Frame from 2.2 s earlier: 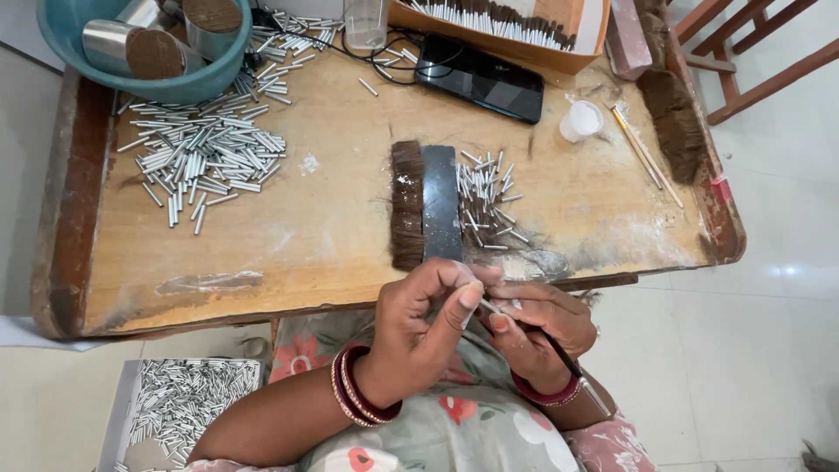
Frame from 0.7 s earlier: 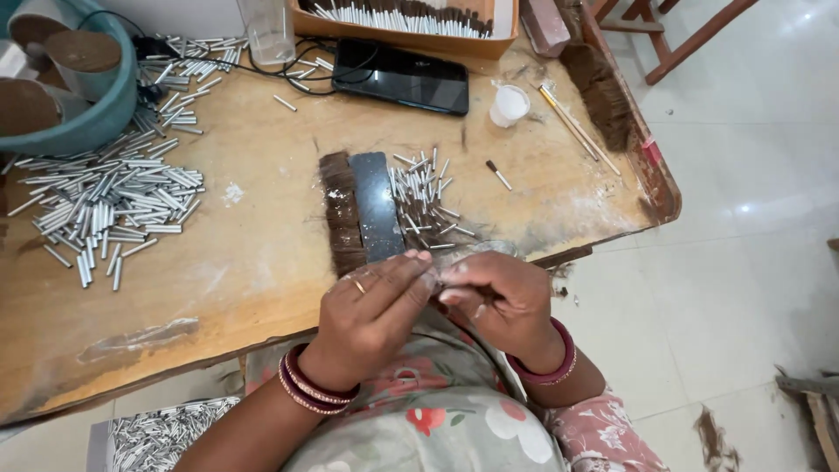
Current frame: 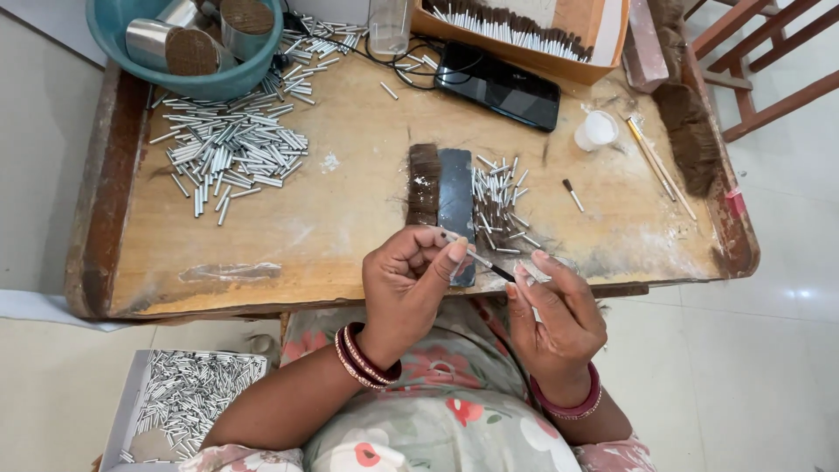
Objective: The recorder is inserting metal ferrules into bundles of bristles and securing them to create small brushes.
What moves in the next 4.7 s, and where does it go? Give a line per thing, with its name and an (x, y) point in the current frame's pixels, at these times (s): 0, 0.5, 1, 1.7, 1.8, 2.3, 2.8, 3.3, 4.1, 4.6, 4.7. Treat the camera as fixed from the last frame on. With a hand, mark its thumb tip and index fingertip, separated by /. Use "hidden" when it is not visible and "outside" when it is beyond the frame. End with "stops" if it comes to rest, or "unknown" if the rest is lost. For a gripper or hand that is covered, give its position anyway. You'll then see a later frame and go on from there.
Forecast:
thin black-handled metal-tipped tool: (505, 274) (569, 350) (567, 353) (547, 226) (538, 216) (524, 244) (506, 278) (561, 341) (573, 346) (547, 239) (554, 232)
metal ferrule with brown bristles: (458, 244) (505, 303) (504, 298) (566, 194) stops
metal ferrule with brown bristles: hidden hidden hidden hidden hidden (500, 267) (458, 249) (501, 298) (507, 300) (562, 201) (562, 201)
left hand: (456, 250)/(456, 248) (506, 307)/(499, 293) (496, 302)/(500, 297) (445, 236)/(438, 214) (447, 240)/(441, 221) (489, 273)/(490, 263) (455, 255)/(453, 251) (494, 300)/(492, 288) (503, 310)/(503, 298) (438, 238)/(428, 217) (447, 242)/(443, 225)
right hand: (513, 279)/(522, 267) (513, 314)/(519, 300) (512, 317)/(518, 305) (536, 227)/(532, 215) (532, 223)/(535, 217) (496, 289)/(542, 245) (514, 284)/(521, 270) (507, 314)/(514, 297) (510, 319)/(513, 305) (540, 244)/(547, 242) (544, 241)/(552, 233)

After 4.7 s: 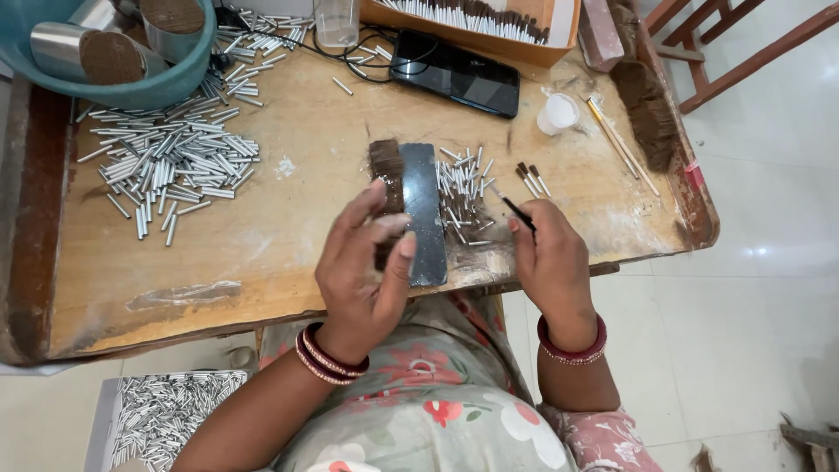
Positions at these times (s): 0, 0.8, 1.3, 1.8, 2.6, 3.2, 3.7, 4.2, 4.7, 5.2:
thin black-handled metal-tipped tool: (520, 215) (474, 271) (497, 299) (538, 335) (519, 191) (523, 204) (486, 276) (469, 272) (528, 331) (515, 354)
metal ferrule with brown bristles: hidden (416, 247) (458, 283) (460, 297) hidden hidden (523, 187) stops
metal ferrule with brown bristles: hidden hidden hidden hidden hidden hidden (417, 239) (411, 250) (451, 295) (460, 293)
left hand: (408, 237)/(402, 220) (409, 249)/(412, 244) (445, 284)/(439, 276) (453, 297)/(457, 293) (394, 230)/(385, 210) (420, 233)/(417, 217) (421, 246)/(421, 243) (421, 253)/(419, 256) (450, 297)/(451, 288) (464, 305)/(462, 297)
right hand: (511, 225)/(518, 216) (485, 276)/(489, 265) (479, 303)/(492, 277) (478, 313)/(483, 301) (507, 196)/(506, 186) (507, 206)/(513, 199) (487, 280)/(492, 259) (475, 275)/(481, 264) (476, 309)/(485, 299) (470, 315)/(481, 306)

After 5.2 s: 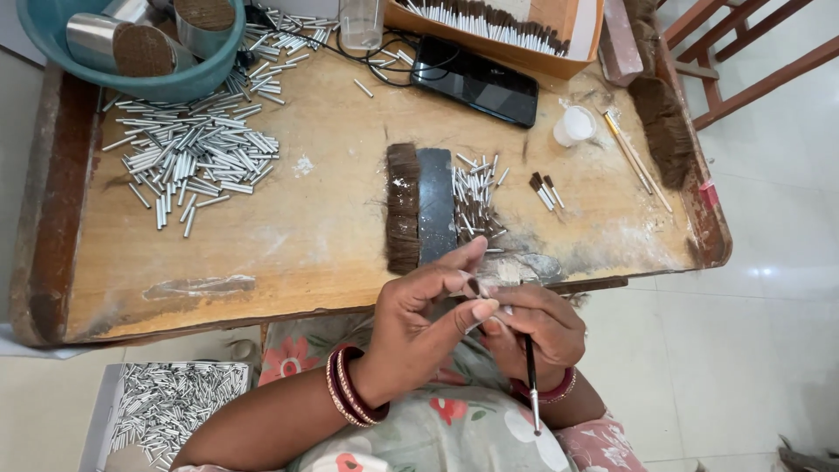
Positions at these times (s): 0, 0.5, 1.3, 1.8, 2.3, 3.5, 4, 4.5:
thin black-handled metal-tipped tool: (530, 359) (556, 185) (538, 283) (497, 276) (485, 278) (545, 362) (524, 244) (545, 239)
metal ferrule with brown bristles: (481, 294) (504, 258) (539, 204) stops
metal ferrule with brown bristles: hidden hidden (465, 258) (441, 246) (435, 254) (476, 297) (546, 203) (546, 203)
left hand: (483, 307)/(480, 299) (412, 224)/(400, 202) (463, 271)/(463, 259) (438, 249)/(440, 244) (437, 258)/(436, 261) (482, 314)/(482, 303) (424, 240)/(414, 220) (448, 243)/(444, 226)
right hand: (487, 317)/(497, 310) (542, 188)/(545, 176) (503, 286)/(511, 250) (501, 278)/(509, 267) (491, 283)/(499, 272) (493, 324)/(501, 312) (508, 241)/(515, 228) (509, 235)/(525, 224)

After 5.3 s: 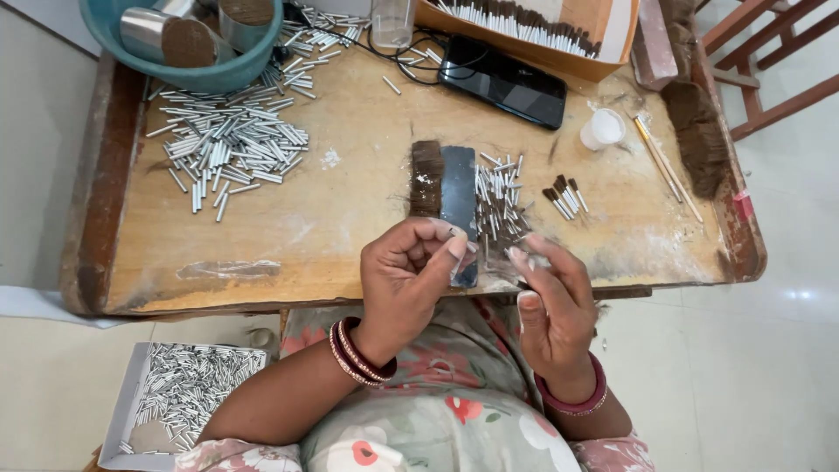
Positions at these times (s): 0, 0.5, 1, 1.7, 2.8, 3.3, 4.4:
thin black-handled metal-tipped tool: (522, 281) (502, 273) (564, 342) (560, 353) (558, 183) hidden (534, 297)
metal ferrule with brown bristles: (460, 240) (458, 243) (495, 294) (502, 296) hidden (573, 192) (573, 192)
metal ferrule with brown bristles: hidden hidden hidden hidden hidden (518, 248) (461, 246)
left hand: (460, 247)/(459, 242) (458, 251)/(456, 250) (490, 296)/(488, 288) (502, 310)/(502, 302) (432, 224)/(426, 205) (512, 256)/(508, 246) (462, 252)/(466, 253)
right hand: (513, 288)/(526, 246) (508, 278)/(516, 266) (514, 314)/(519, 301) (509, 323)/(515, 311) (548, 195)/(554, 184) (518, 260)/(552, 250) (512, 279)/(525, 267)

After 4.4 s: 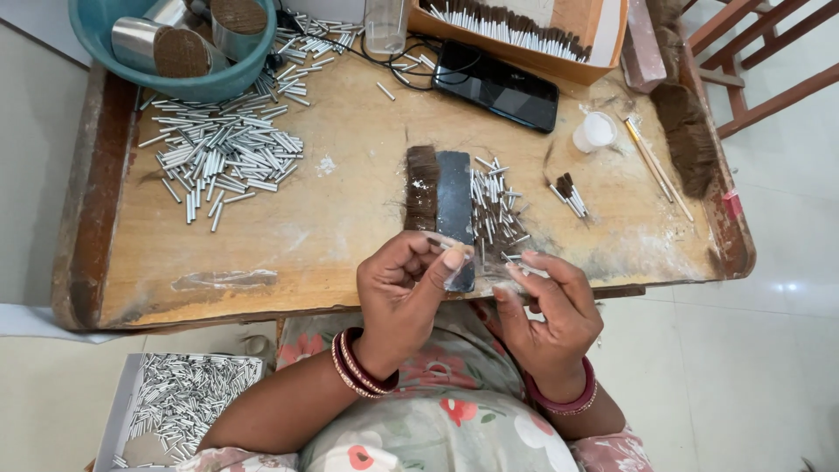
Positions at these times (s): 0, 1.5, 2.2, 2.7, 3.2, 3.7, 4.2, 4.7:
thin black-handled metal-tipped tool: (524, 298) (574, 204) (570, 196) (523, 288) (493, 280) (490, 288) stops
metal ferrule with brown bristles: hidden hidden hidden (462, 251) (445, 251) (442, 259) (430, 249) (441, 264)
left hand: (452, 255)/(456, 256) (426, 237)/(417, 220) (438, 238)/(434, 218) (459, 270)/(459, 255) (442, 255)/(443, 254) (440, 259)/(437, 264) (429, 255)/(429, 253) (438, 263)/(437, 266)
right hand: (503, 281)/(515, 268) (561, 204)/(567, 195) (564, 199)/(572, 195) (511, 282)/(511, 257) (499, 283)/(506, 275) (498, 291)/(502, 285) stops

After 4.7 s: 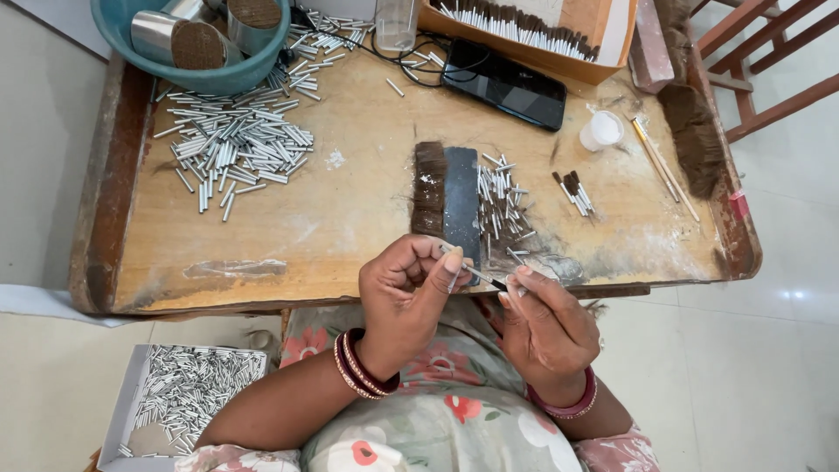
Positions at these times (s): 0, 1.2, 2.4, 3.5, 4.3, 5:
thin black-handled metal-tipped tool: (501, 286) (555, 344) (559, 213) (509, 282) (557, 346) (553, 371)
metal ferrule with brown bristles: (455, 258) (481, 300) hidden hidden hidden hidden
metal ferrule with brown bristles: hidden hidden hidden (464, 255) (495, 300) (494, 294)
left hand: (452, 257)/(451, 260) (473, 292)/(472, 293) (446, 234)/(438, 211) (462, 257)/(461, 255) (488, 299)/(485, 288) (495, 309)/(493, 301)
right hand: (512, 289)/(514, 283) (504, 321)/(510, 310) (550, 216)/(548, 210) (515, 284)/(522, 274) (506, 318)/(511, 302) (504, 344)/(514, 338)

